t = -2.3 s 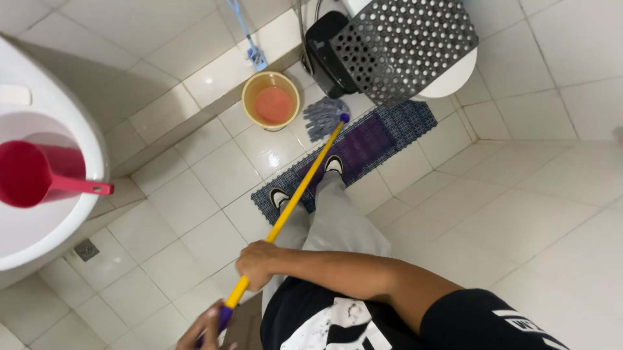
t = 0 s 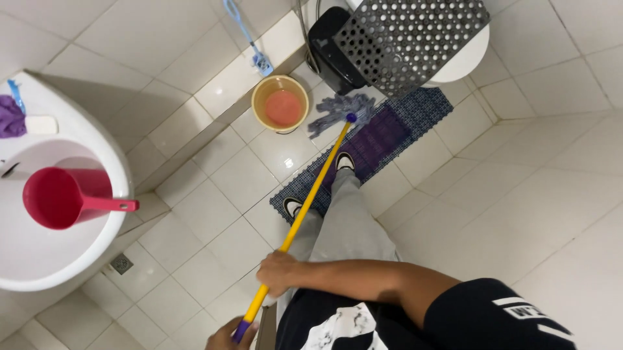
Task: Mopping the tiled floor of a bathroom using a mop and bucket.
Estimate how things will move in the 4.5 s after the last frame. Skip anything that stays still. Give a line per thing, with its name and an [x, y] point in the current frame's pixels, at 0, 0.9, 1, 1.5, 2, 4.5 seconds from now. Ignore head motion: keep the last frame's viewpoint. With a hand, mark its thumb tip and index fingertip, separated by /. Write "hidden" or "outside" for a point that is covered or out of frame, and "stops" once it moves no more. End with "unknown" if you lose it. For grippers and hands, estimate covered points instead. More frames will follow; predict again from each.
yellow-handled mop with gray strands: [306, 207] [234, 253] [192, 300] outside [252, 262] [261, 245]
right hand: [276, 292]/[276, 285] [211, 348]/[222, 333] outside [197, 332]/[210, 318] [347, 182]/[344, 186] [362, 216]/[374, 208]

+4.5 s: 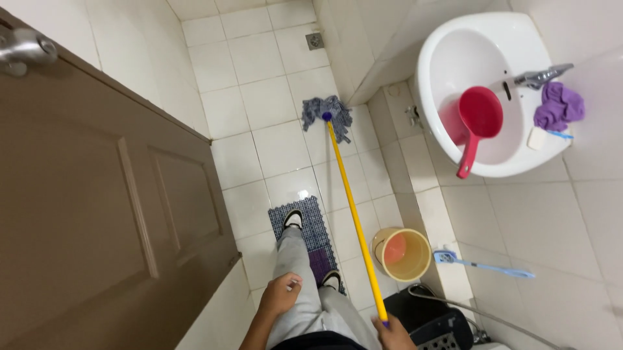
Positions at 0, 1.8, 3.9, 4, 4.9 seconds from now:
yellow-handled mop with gray strands: [350, 199] hidden [345, 190] [351, 205] [452, 283]
left hand: [301, 284]/[300, 280] [306, 289]/[305, 292] [350, 283]/[353, 266] [375, 300]/[378, 278] outside

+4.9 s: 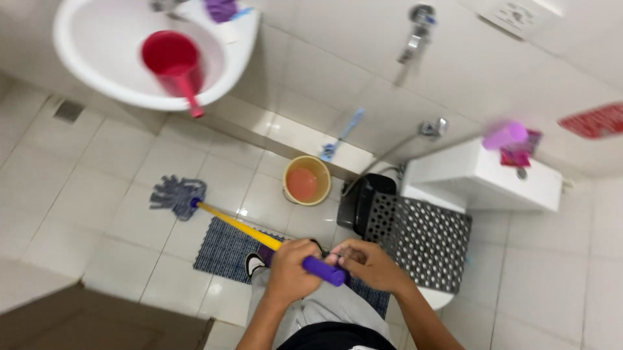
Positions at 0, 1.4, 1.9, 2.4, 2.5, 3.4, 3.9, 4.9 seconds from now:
yellow-handled mop with gray strands: [241, 228] hidden [189, 338] outside outside outside outside outside
chrome bidet sprayer with hose: [431, 128] [444, 135] [319, 223] [310, 237] [312, 241] [307, 234] [299, 225] [336, 229]
right hand: [342, 256]/[335, 254] [437, 137]/[436, 135] [313, 235]/[324, 231] [307, 246]/[316, 245] [308, 248]/[316, 247] [303, 241]/[313, 240] [294, 233]/[304, 233] [334, 237]/[342, 236]

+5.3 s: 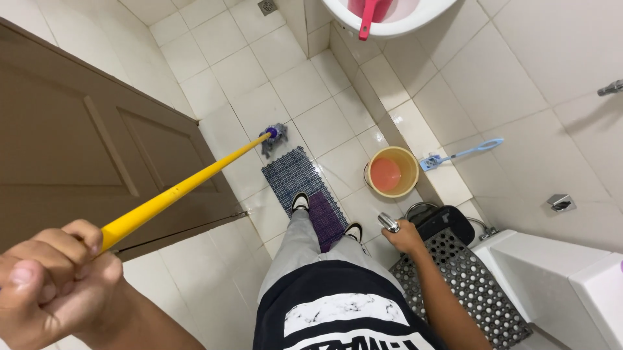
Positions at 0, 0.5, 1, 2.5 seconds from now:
yellow-handled mop with gray strands: [207, 173] [226, 161] [219, 174] [211, 195]
chrome bidet sprayer with hose: [389, 224] [390, 217] [388, 222] [381, 214]
left hand: [77, 256]/[48, 284] [107, 259]/[52, 279] outside/[37, 288] [10, 317]/[1, 333]

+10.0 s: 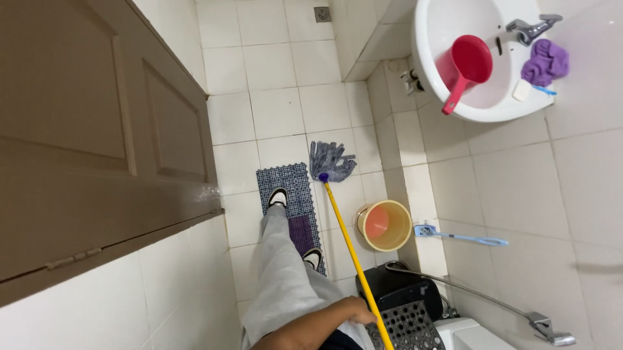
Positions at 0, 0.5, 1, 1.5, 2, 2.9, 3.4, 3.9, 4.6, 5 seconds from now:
yellow-handled mop with gray strands: [352, 255] [323, 175] [233, 18] [286, 101] [298, 166] [277, 220] [255, 255] [306, 264] [317, 239] outside
left hand: [377, 325]/[366, 321] [337, 249]/[334, 253] [255, 219]/[258, 227] [295, 188]/[296, 187] [320, 206]/[325, 196] [316, 205]/[300, 213] [293, 232]/[284, 241] [338, 247]/[331, 245] [337, 202]/[335, 201] [360, 302]/[358, 304]

